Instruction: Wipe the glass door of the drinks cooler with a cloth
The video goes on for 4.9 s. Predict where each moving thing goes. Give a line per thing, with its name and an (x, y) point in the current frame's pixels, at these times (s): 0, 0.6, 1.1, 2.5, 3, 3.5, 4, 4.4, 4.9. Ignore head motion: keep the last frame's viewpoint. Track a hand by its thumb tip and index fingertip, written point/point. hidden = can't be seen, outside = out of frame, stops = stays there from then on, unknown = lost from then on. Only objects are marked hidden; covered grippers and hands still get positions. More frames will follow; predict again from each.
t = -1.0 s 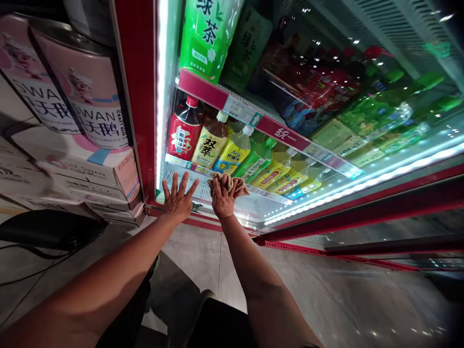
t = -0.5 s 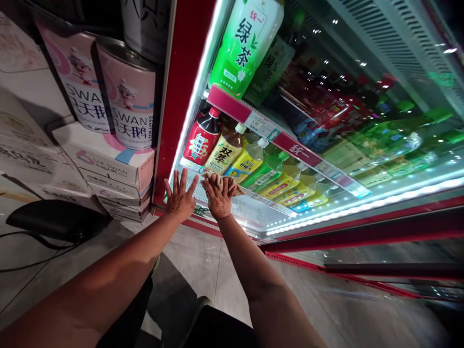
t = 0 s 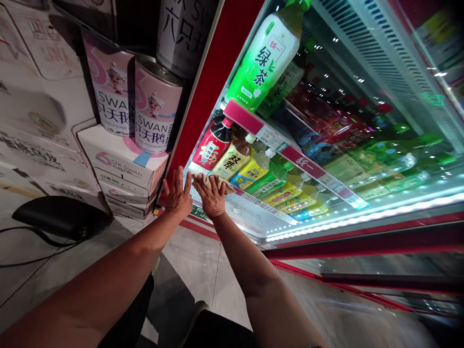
beige and brown cloth: (216, 185) (201, 176) (198, 187) (228, 202) (240, 208) (248, 213) (258, 218) (275, 227) (285, 230)
left hand: (188, 196)/(189, 172) (178, 183)/(176, 163) (175, 183)/(173, 162) (203, 206)/(208, 184) (207, 208)/(216, 189) (211, 210)/(222, 194) (215, 210)/(224, 194) (217, 212)/(223, 194) (219, 213)/(226, 194)
right hand: (203, 191)/(194, 181) (181, 185)/(175, 175) (181, 194)/(174, 187) (220, 208)/(210, 201) (231, 213)/(223, 206) (239, 216)/(234, 209) (245, 216)/(253, 209) (269, 223)/(286, 225) (283, 226)/(298, 233)

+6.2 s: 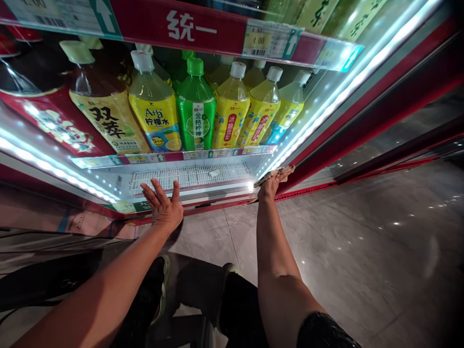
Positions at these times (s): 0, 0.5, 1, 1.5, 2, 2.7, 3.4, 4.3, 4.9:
beige and brown cloth: (277, 175) (269, 176) (262, 176) (253, 179) (239, 183) (197, 184) (195, 190) (151, 189) (120, 192)
left hand: (180, 205)/(176, 181) (180, 206)/(182, 183) (181, 206)/(184, 186) (182, 208)/(187, 186) (181, 210)/(187, 187) (171, 216)/(178, 194) (162, 216)/(167, 193) (119, 215)/(103, 189) (102, 215)/(76, 196)

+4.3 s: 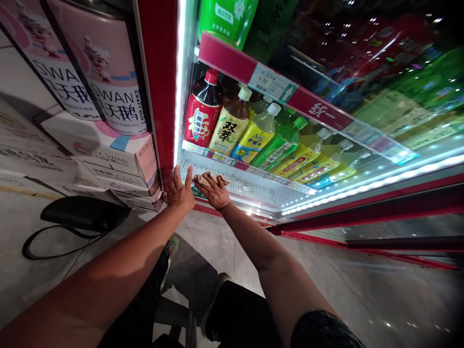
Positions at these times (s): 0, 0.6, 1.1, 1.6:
beige and brown cloth: (213, 181) (191, 173) (198, 183) (204, 191)
left hand: (188, 190)/(187, 167) (176, 185)/(168, 164) (175, 181)/(161, 165) (181, 192)/(161, 170)
right hand: (206, 190)/(193, 183) (181, 185)/(172, 178) unknown

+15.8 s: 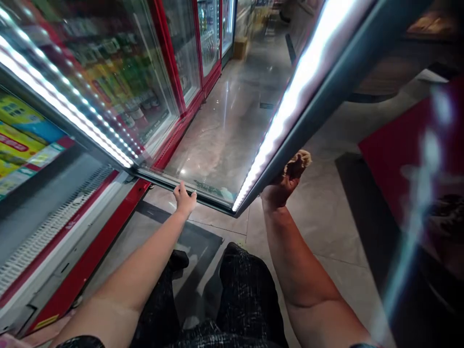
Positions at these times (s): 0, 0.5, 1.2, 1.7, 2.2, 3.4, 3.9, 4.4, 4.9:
beige and brown cloth: (298, 162) (256, 165) (226, 167) (232, 181) (244, 177) (223, 176) (227, 167) (226, 160) (218, 156)
red-framed glass cooler door: (196, 87) (190, 107) (188, 112) (190, 118) (192, 122) (188, 121) (184, 109) (190, 109) (191, 112)
left hand: (193, 192)/(180, 182) (191, 186)/(175, 180) (190, 186)/(184, 173) (191, 190)/(188, 178) (191, 190)/(188, 177) (192, 189)/(189, 177) (185, 178)/(179, 166) (183, 175)/(179, 162) (181, 174)/(172, 159)

